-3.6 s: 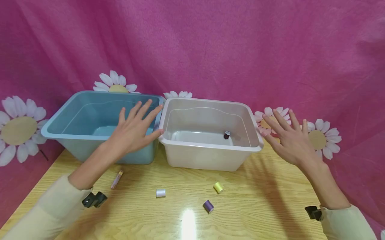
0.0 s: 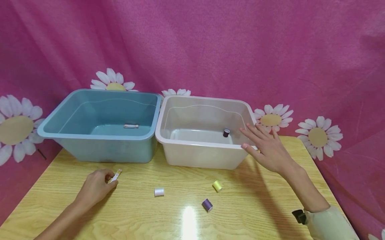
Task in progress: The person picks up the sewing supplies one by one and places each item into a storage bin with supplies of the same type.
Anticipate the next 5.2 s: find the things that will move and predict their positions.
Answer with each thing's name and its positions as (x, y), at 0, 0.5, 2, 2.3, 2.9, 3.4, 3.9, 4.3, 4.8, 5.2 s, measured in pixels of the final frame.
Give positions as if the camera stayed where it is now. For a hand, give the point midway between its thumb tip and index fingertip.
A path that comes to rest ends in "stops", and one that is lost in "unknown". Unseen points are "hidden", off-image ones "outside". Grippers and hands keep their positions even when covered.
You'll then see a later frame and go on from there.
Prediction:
small white and orange needle tube: (115, 177) (116, 177) (113, 170) (112, 165) (110, 145) (118, 126) (123, 120) (125, 118) (129, 118) (130, 122)
left hand: (122, 176) (122, 176) (119, 170) (116, 165) (115, 146) (123, 130) (128, 123) (128, 120) (132, 120) (132, 123)

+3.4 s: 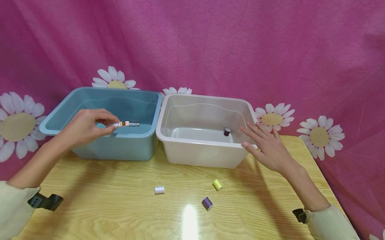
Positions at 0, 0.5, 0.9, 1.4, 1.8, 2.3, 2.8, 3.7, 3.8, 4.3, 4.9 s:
small white and orange needle tube: (119, 124) (124, 118) (126, 116) (130, 116) (131, 120) (125, 120) (128, 119) (129, 121) hidden hidden hidden
left hand: (124, 127) (128, 121) (129, 118) (133, 119) (133, 121) (129, 122) (130, 121) (130, 120) (130, 120) (131, 121) (134, 118)

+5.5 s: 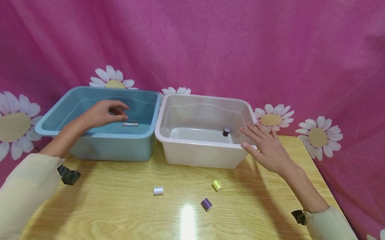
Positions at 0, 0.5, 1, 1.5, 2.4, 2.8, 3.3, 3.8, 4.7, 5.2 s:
left hand: (134, 116) (127, 119) (121, 140) (136, 162) (157, 185) (160, 187) (164, 187) (167, 188) (164, 188) (164, 189)

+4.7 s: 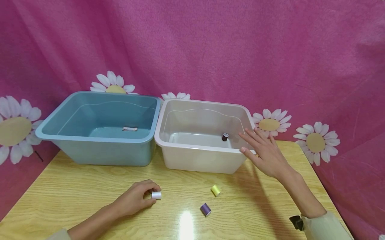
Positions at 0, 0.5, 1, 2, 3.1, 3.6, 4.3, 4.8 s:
white thread spool: (156, 195) (156, 196) (158, 190) (163, 176) (171, 156) (175, 150) (185, 139) (193, 132)
left hand: (163, 193) (163, 193) (165, 185) (168, 174) (176, 157) (180, 151) (190, 140) (196, 134)

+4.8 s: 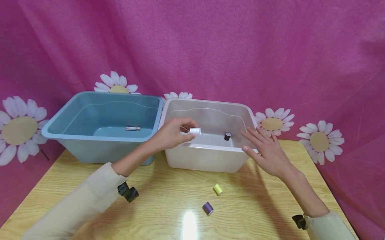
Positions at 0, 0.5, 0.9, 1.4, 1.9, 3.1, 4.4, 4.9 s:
white thread spool: (195, 131) (195, 128) (197, 123) (203, 122) (207, 123) (206, 126) (205, 125) hidden
left hand: (198, 133) (199, 130) (200, 124) (206, 123) (209, 123) (208, 127) stops

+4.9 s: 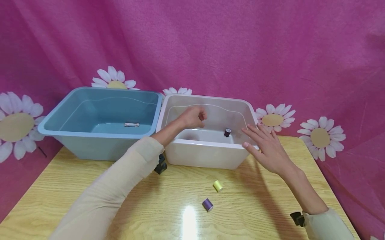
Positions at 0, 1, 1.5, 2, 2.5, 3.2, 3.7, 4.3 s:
left hand: (206, 122) (210, 119) (214, 114) (218, 114) (224, 133) (221, 168) (219, 184) (214, 196)

